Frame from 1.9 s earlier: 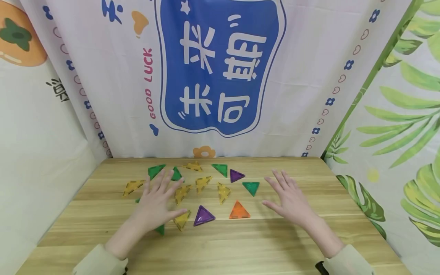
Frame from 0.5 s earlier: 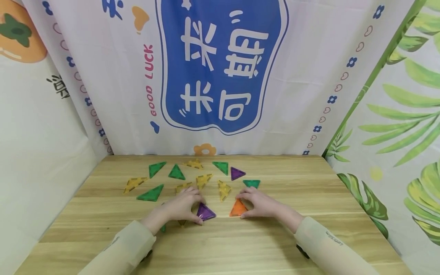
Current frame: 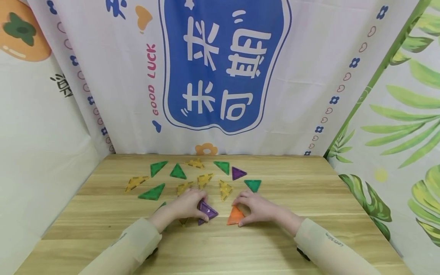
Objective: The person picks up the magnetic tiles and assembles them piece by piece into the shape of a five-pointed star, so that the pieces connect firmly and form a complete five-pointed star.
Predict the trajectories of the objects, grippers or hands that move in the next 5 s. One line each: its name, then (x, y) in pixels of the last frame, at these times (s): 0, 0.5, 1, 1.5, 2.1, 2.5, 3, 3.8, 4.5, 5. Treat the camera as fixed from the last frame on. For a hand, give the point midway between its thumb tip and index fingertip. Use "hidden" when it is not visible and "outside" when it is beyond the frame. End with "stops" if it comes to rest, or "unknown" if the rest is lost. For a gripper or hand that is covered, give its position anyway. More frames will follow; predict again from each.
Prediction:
purple triangle tile: (208, 212) (209, 212) (214, 214) (220, 215) (221, 214) (221, 214) (221, 214) (221, 214) (220, 210) (220, 209)
yellow equilateral triangle tile: (183, 221) (183, 221) (183, 221) (183, 221) (183, 221) (183, 213) (189, 214) (198, 217) (209, 216) (209, 215)
left hand: (202, 212) (205, 207) (208, 210) (213, 212) (193, 201) (181, 213) (185, 216) (191, 216) (200, 212) (202, 212)

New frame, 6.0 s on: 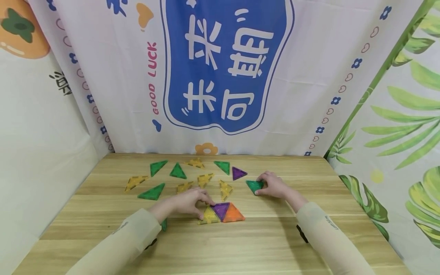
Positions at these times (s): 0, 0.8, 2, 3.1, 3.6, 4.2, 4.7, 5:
teal triangle tile: (255, 186) (253, 194) (225, 235) (219, 236) (213, 233) (211, 231) stops
right hand: (249, 187) (252, 191) (223, 229) (219, 230) (217, 229) (216, 228) (221, 223) (230, 204)

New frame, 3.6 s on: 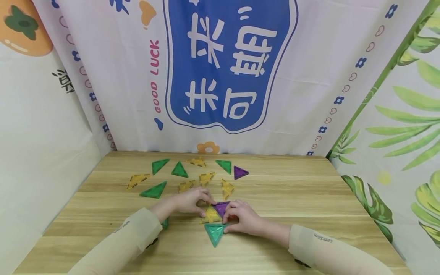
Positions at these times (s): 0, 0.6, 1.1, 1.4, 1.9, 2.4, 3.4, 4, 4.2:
purple triangle tile: (239, 173) (239, 173) (239, 173) (239, 173) (239, 173) (240, 172) (243, 177) (240, 196) (239, 209)
right hand: (218, 228) (217, 227) (223, 222) (231, 203) (235, 177) (230, 173) (235, 178) (232, 199) (230, 212)

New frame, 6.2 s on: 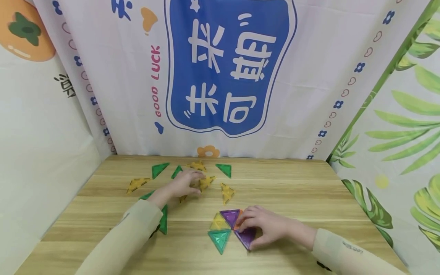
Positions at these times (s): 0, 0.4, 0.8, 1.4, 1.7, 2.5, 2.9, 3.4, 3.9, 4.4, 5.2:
yellow right triangle tile: (206, 182) (206, 182) (207, 183) (210, 187) (212, 189) stops
yellow right triangle tile: (198, 166) (198, 166) (198, 166) (198, 166) (198, 166) (201, 167) (200, 167) (205, 168) (207, 169) stops
left hand: (198, 184) (197, 182) (200, 184) (205, 188) (208, 191) (199, 174) (194, 173) (198, 174) (197, 171) (199, 172) (203, 171)
right hand: (237, 238) (228, 197) (222, 192) (219, 191) (220, 191) (222, 178) (224, 178) (226, 178) (226, 177) stops

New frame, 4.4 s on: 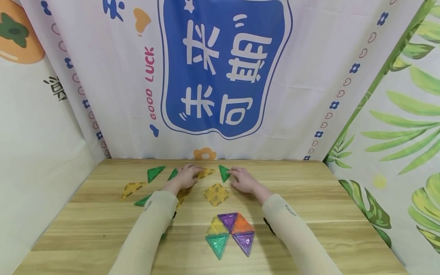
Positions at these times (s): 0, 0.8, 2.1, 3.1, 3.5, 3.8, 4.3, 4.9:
green right triangle tile: (160, 231) (160, 231) (160, 231) (157, 227) (163, 223) (165, 221) (167, 219) (173, 215)
yellow right triangle tile: (182, 196) (182, 196) (182, 196) (182, 197) (185, 201) (188, 201) (193, 203) (194, 205)
left hand: (196, 174) (200, 174) (194, 175) (161, 207) (163, 206) (165, 210) (166, 210) (170, 210)
right hand: (222, 176) (220, 178) (213, 178) (185, 200) (190, 205) (191, 208) (193, 203) (192, 207)

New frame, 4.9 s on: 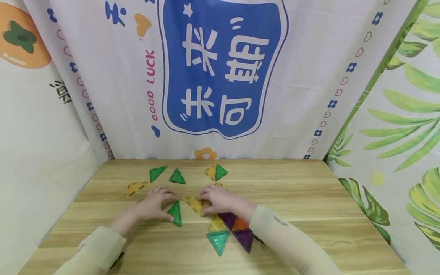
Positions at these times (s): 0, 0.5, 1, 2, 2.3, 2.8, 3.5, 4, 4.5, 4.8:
green right triangle tile: (150, 200) (150, 200) (152, 199) (156, 197) (155, 197) (155, 197) (158, 196) stops
green triangle tile: (177, 177) (177, 177) (177, 177) (177, 177) (177, 177) (176, 178) (184, 186) stops
left hand: (171, 209) (176, 207) (170, 201) (153, 197) stops
right hand: (193, 206) (191, 209) (192, 209) (183, 191) (181, 189) (179, 189) (190, 190) (187, 187) stops

